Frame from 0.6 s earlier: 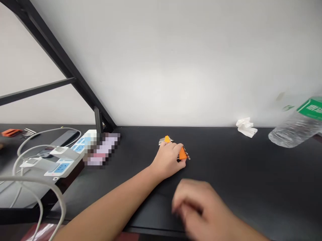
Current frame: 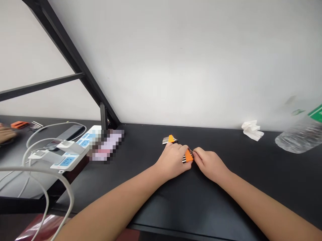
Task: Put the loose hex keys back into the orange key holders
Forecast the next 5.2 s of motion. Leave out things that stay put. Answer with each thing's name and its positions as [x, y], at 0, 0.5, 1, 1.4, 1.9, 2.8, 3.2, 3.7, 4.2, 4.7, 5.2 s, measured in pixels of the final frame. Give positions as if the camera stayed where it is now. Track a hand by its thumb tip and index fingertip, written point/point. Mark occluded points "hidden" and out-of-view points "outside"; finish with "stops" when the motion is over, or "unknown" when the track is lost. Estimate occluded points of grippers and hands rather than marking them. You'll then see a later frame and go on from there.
orange hex key holder: [188, 156] [182, 150] [184, 152] [184, 152] [187, 153] [186, 152] stops
left hand: [189, 159]/[188, 155] [184, 154]/[184, 146] [186, 156]/[185, 147] [186, 156]/[185, 147] [188, 159]/[190, 147] [187, 156]/[185, 152] [186, 154]/[184, 146] stops
right hand: [195, 153]/[196, 158] [202, 149]/[202, 152] [205, 151]/[197, 149] [209, 151]/[202, 153] [203, 155]/[200, 153] [200, 144]/[203, 149] [205, 146]/[207, 150] [209, 147]/[200, 144] [207, 147]/[201, 145] [203, 158]/[200, 156] [202, 159]/[202, 163]

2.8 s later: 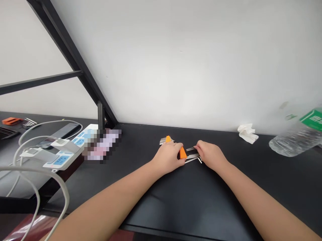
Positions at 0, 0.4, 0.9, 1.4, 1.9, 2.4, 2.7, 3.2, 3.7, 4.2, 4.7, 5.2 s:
orange hex key holder: [183, 153] [180, 150] [181, 151] [182, 151] [181, 151] [181, 152] [182, 152] [183, 151] [188, 160] [188, 157] [180, 152] [181, 157]
largest silver hex key: [193, 160] [193, 160] [193, 160] [193, 160] [193, 160] [192, 161] [196, 166] [198, 152] [193, 164] [194, 161] [182, 156] [183, 161]
left hand: [184, 158]/[182, 154] [182, 155]/[181, 148] [182, 156]/[182, 149] [183, 157]/[182, 149] [183, 157]/[182, 148] [182, 158]/[182, 149] [182, 159]/[183, 149] [185, 158]/[184, 145] [190, 166]/[190, 155] [190, 167]/[193, 154] [181, 159]/[181, 154] [181, 163]/[179, 156]
right hand: [197, 146]/[199, 152] [202, 148]/[203, 152] [205, 150]/[197, 147] [203, 149]/[198, 147] [199, 160]/[196, 158] [198, 162]/[198, 165] [204, 166]/[204, 170] [206, 155]/[199, 159] [190, 164]/[190, 162] [188, 161]/[193, 168] [202, 160]/[201, 164] [202, 162]/[202, 165]

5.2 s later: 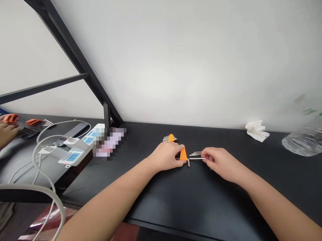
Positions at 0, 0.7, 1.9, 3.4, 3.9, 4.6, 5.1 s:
large silver hex key: [198, 158] [191, 161] [186, 160] stops
medium silver hex key: [196, 155] [196, 155] [195, 159] [187, 157] [186, 155] hidden hidden
medium silver hex key: hidden hidden [196, 153] [199, 157] [200, 159] [193, 156] [194, 157]
right hand: [206, 160]/[205, 163] [194, 162]/[195, 163] [203, 160]/[204, 164] [208, 159]/[207, 163] [208, 165]/[209, 166] [201, 159]/[199, 163] [201, 157]/[199, 162]

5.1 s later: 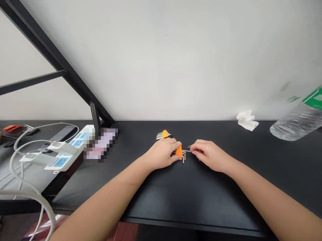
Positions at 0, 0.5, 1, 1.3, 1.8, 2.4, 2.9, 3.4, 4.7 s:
small silver hex key: hidden hidden hidden hidden hidden hidden hidden [192, 146] [190, 153]
left hand: [180, 156]/[180, 151] [180, 158]/[179, 153] [180, 158]/[179, 154] [181, 159]/[181, 154] [183, 158]/[188, 144] [184, 157]/[187, 144] [182, 157]/[185, 145] [183, 157]/[183, 147] [183, 160]/[188, 148]
right hand: [195, 150]/[193, 156] [195, 151]/[192, 156] [196, 151]/[194, 156] [192, 153]/[189, 157] [187, 153]/[186, 155] [187, 150]/[187, 153] [193, 150]/[190, 150] [200, 148]/[198, 150] [200, 158]/[201, 159]

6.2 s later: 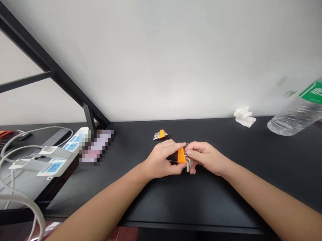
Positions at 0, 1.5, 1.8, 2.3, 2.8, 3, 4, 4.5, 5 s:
orange hex key holder: [181, 156] [181, 154] [182, 157] [184, 157] [184, 154] [184, 156] [175, 147] [177, 150] [179, 152]
largest silver hex key: [182, 162] [182, 159] [183, 163] [185, 163] [185, 162] [185, 163] [176, 152] [179, 155] [180, 158]
thin silver hex key: [191, 143] [191, 143] [191, 143] [191, 143] [191, 143] [191, 143] [191, 145] [187, 148] [186, 147]
left hand: [183, 162]/[190, 145] [185, 164]/[188, 148] [187, 168]/[193, 151] [188, 169]/[189, 152] [187, 167]/[191, 151] [188, 169]/[192, 154] [178, 154]/[180, 141] [179, 158]/[180, 144] [179, 160]/[182, 146]
right hand: [186, 152]/[187, 158] [187, 159]/[193, 165] [187, 164]/[190, 166] [186, 150]/[191, 158] [187, 152]/[193, 165] [188, 153]/[193, 167] [198, 144]/[197, 149] [196, 152]/[195, 155] [193, 148]/[190, 153]

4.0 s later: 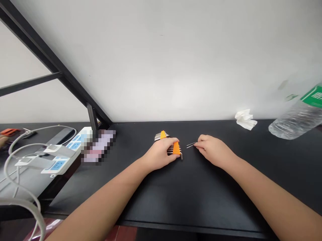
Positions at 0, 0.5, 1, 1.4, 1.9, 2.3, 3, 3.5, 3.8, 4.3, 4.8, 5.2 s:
orange hex key holder: [176, 148] [178, 151] [180, 153] [185, 164] [180, 153] [180, 153] [181, 155] [187, 166] [185, 162] [181, 151] [181, 150] [182, 147]
largest silver hex key: [177, 153] [179, 156] [180, 159] [186, 171] [180, 158] [180, 158] [181, 161] [188, 173] [187, 168] [183, 156] [184, 155] hidden
thin silver hex key: [191, 146] [187, 150] [187, 149] [187, 158] [180, 148] hidden hidden hidden hidden hidden hidden hidden
smallest silver hex key: [190, 144] [190, 144] [190, 144] [191, 146] [192, 148] [189, 149] [188, 150] [188, 156] hidden hidden hidden hidden
left hand: [179, 155]/[180, 143] [179, 159]/[181, 145] [180, 161]/[182, 148] [187, 176]/[191, 159] [180, 160]/[183, 146] [181, 160]/[183, 146] [182, 162]/[184, 149] [187, 173]/[195, 160] [187, 169]/[191, 155] [184, 158]/[182, 143] [185, 157]/[182, 142] [185, 154]/[184, 143]
right hand: [198, 146]/[197, 151] [196, 154]/[196, 156] [194, 149]/[190, 154] [186, 160]/[192, 154] [199, 147]/[199, 151] [199, 155]/[198, 157] [194, 152]/[194, 157] [187, 159]/[192, 154] [185, 151]/[186, 154] [186, 151]/[187, 156] [185, 146]/[188, 156] [189, 140]/[195, 153]

